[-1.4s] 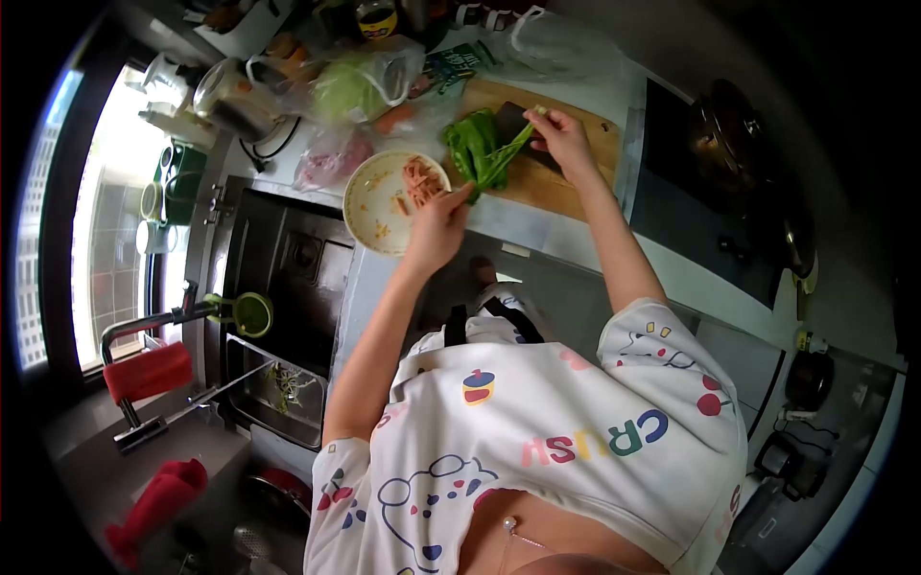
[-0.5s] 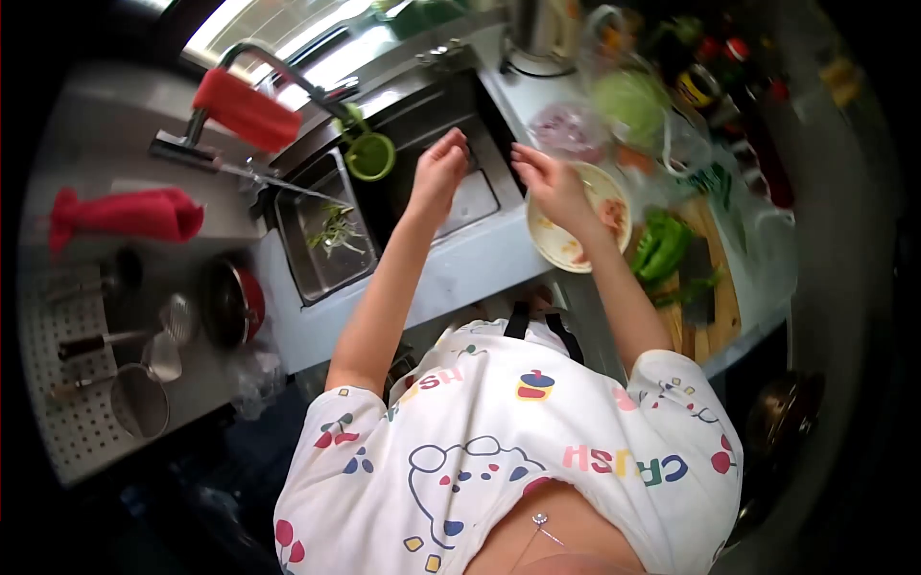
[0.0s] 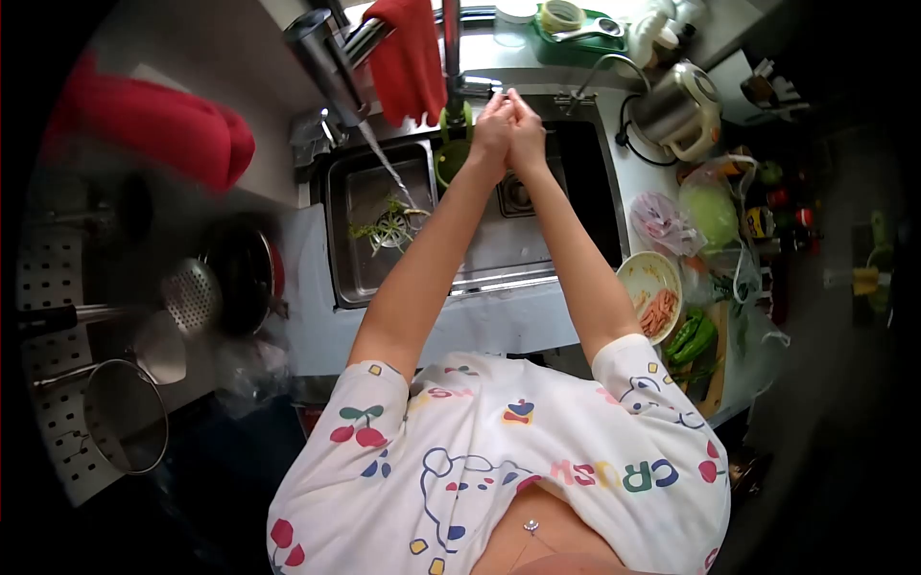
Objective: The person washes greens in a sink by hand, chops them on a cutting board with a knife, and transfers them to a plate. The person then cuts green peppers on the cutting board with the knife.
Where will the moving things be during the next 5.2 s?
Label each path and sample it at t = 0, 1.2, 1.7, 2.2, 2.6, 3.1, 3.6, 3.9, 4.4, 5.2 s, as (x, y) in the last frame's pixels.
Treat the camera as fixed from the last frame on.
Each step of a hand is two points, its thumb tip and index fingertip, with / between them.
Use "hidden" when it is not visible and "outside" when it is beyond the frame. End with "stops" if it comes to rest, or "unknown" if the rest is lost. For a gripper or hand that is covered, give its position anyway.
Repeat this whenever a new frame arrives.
clump of green vegetable scraps: (389, 227) (386, 218) (396, 227) (391, 219) (384, 225) (312, 341) (299, 403) (315, 397) (302, 404) hidden
left hand: (501, 103)/(501, 93) (387, 228)/(371, 210) (398, 251)/(389, 228) (399, 228)/(388, 216) (392, 243)/(380, 225) (329, 349)/(309, 341) (317, 408)/(303, 401) (318, 401)/(307, 389) (308, 405)/(299, 402) (306, 368)/(319, 338)
right hand: (506, 108)/(510, 91) (400, 214)/(387, 202) (412, 232)/(411, 229) (393, 223)/(395, 217) (391, 234)/(390, 225) (326, 343)/(315, 335) (308, 403)/(298, 399) (316, 390)/(299, 384) (307, 400)/(301, 396) (317, 355)/(313, 336)

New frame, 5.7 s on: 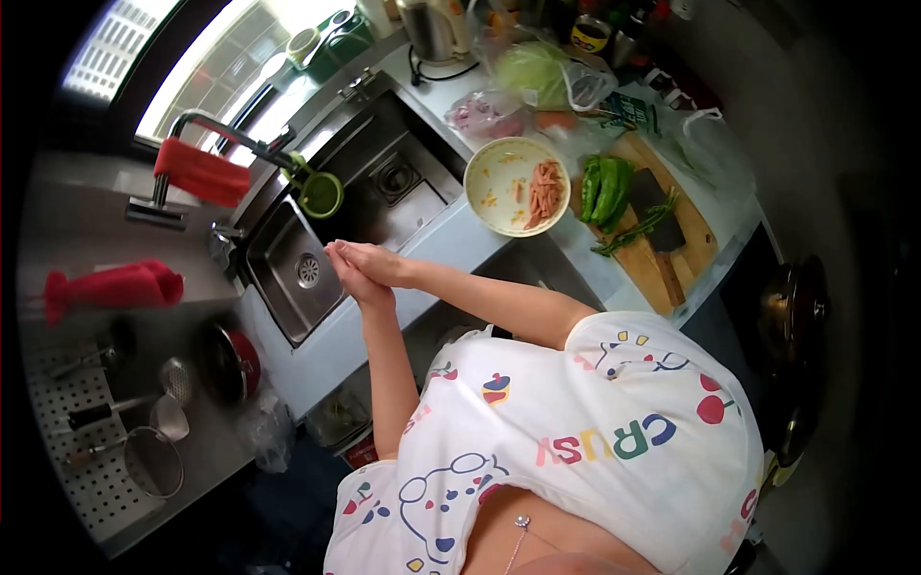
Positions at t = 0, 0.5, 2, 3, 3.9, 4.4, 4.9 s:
bunch of leafy green herbs: (636, 230) (636, 230) (636, 230) (636, 230) (650, 223) (619, 211) (630, 230)
bunch of green peppers: (604, 191) (604, 191) (611, 184) (637, 143) stops
cleaver with wooden handle: (658, 218) (658, 218) (658, 218) (658, 218) (659, 229) (687, 259) (701, 248)
left hand: (325, 250)/(343, 246) (352, 192)/(370, 191) (618, 188)/(601, 167) (634, 142)/(637, 120) (667, 221)/(668, 208) (652, 202)/(653, 193) (671, 223)/(677, 214)
right hand: (329, 249)/(330, 252) (360, 190)/(348, 196) (623, 197)/(635, 187) (649, 152)/(656, 151) (661, 262)/(675, 250) (693, 303)/(707, 294) (708, 286)/(710, 285)

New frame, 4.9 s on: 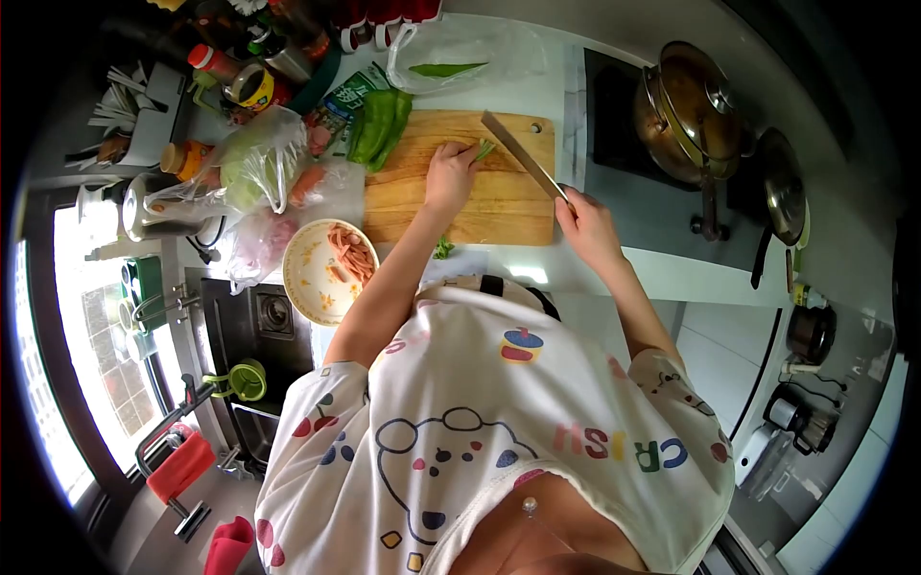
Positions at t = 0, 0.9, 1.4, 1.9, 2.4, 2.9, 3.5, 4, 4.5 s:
cleaver with wooden handle: (527, 160) (498, 161) (494, 158) (505, 157) (500, 165) (492, 162) (493, 151) (485, 172) (474, 167)
left hand: (478, 162)/(476, 148) (472, 162)/(473, 160) (473, 162)/(473, 159) (476, 163)/(473, 156) (468, 170)/(468, 167) (467, 168)/(468, 165) (461, 174)/(456, 159) (458, 178)/(459, 175) (458, 178)/(458, 175)
right hand: (559, 201)/(563, 194) (538, 198)/(541, 190) (535, 198)/(535, 182) (531, 186)/(532, 178) (535, 203)/(537, 198) (529, 204)/(528, 192) (524, 192)/(527, 190) (520, 211)/(523, 203) (508, 207)/(510, 192)

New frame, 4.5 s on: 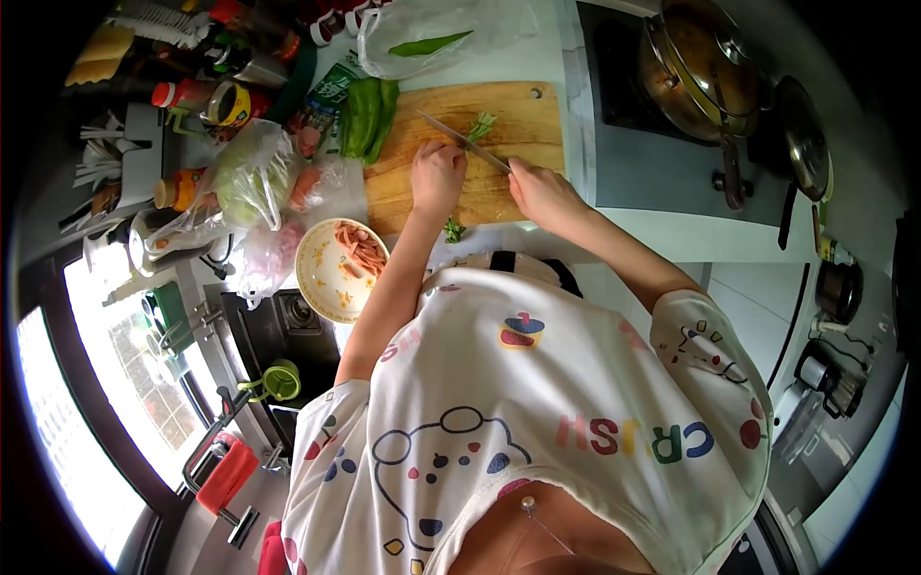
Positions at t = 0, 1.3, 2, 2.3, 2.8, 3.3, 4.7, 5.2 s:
bunch of leafy green herbs: (452, 184) (449, 183) (453, 180) (451, 173) (451, 177) (451, 172) (448, 167) (453, 143)
cleaver with wooden handle: (472, 147) (473, 142) (495, 122) (475, 138) (465, 136) (488, 128) (488, 135) (477, 147)
left hand: (458, 158)/(459, 155) (450, 146)/(448, 145) (461, 134)/(457, 128) (455, 150)/(444, 139) (450, 146)/(449, 144) (452, 138)/(449, 138) (447, 151)/(443, 146) (452, 159)/(439, 148)
right hand: (514, 184)/(516, 166) (516, 179)/(520, 169) (526, 161)/(531, 156) (516, 174)/(523, 173) (505, 170)/(512, 168) (520, 166)/(524, 156) (516, 172)/(521, 158) (519, 186)/(527, 182)

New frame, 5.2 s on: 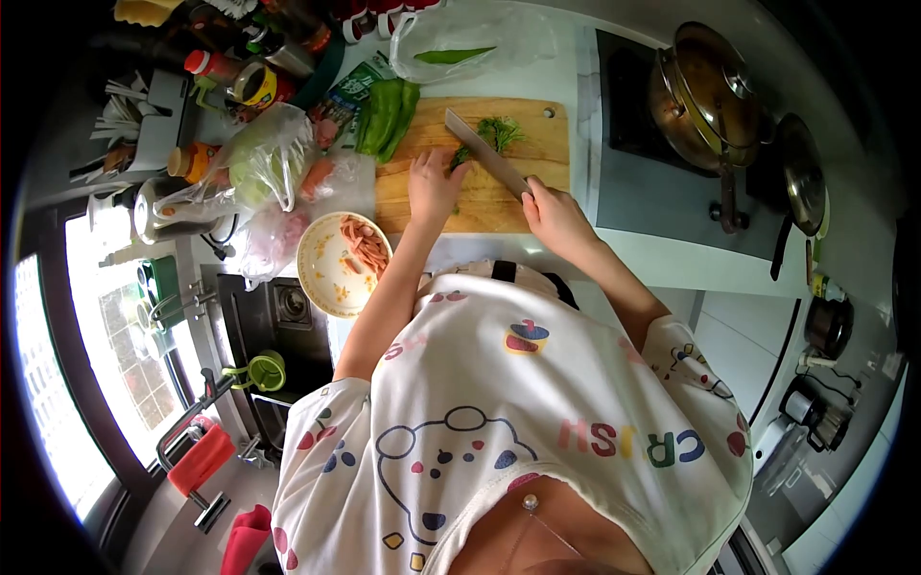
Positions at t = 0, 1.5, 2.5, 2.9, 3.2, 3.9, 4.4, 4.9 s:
bunch of leafy green herbs: (466, 151) (480, 145) (476, 147) (483, 143) (491, 135) (476, 149) (497, 132) (497, 132)
cleaver with wooden handle: (489, 157) (488, 161) (511, 146) (498, 161) (491, 167) (508, 149) (495, 162) (491, 164)
right hand: (525, 198)/(533, 195) (523, 200)/(531, 197) (535, 188)/(541, 174) (530, 203)/(538, 197) (528, 207)/(534, 204) (531, 189)/(538, 181) (529, 206)/(535, 198) (525, 204)/(530, 189)

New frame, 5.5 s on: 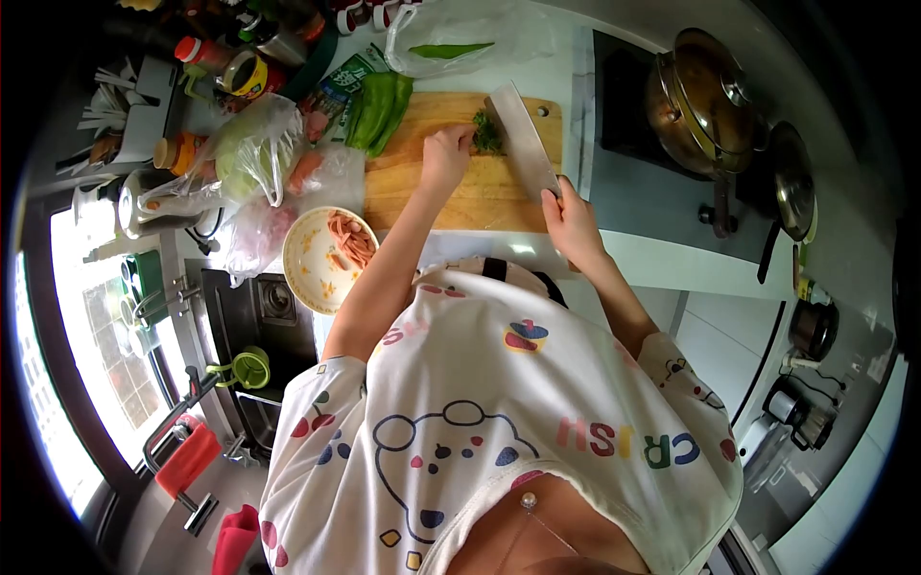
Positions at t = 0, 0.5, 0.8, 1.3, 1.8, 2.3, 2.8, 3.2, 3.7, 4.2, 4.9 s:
bunch of leafy green herbs: (488, 132) (488, 132) (488, 132) (488, 132) (488, 132) (466, 132) (444, 132) (395, 176) (342, 232) (301, 282) (299, 275)
cleaver with wooden handle: (525, 144) (527, 166) (556, 153) (517, 141) (556, 154) (511, 144) (464, 157) (343, 236) (319, 274) (325, 258) (327, 247)
left hand: (470, 135)/(471, 127) (447, 123)/(447, 115) (474, 138)/(475, 129) (458, 129)/(463, 123) (472, 117)/(464, 100) (496, 114)/(481, 97) (449, 140)/(436, 121) (319, 233)/(299, 224) (297, 272)/(282, 264) (298, 283)/(280, 266) (313, 283)/(307, 275)
right hand: (543, 193)/(553, 195) (566, 211)/(564, 188) (570, 203)/(576, 188) (543, 189)/(549, 174) (571, 193)/(565, 204) (523, 183)/(518, 194) (484, 199)/(489, 214) (382, 258)/(400, 266) (351, 289)/(367, 295) (360, 275)/(370, 281) (369, 263)/(381, 270)

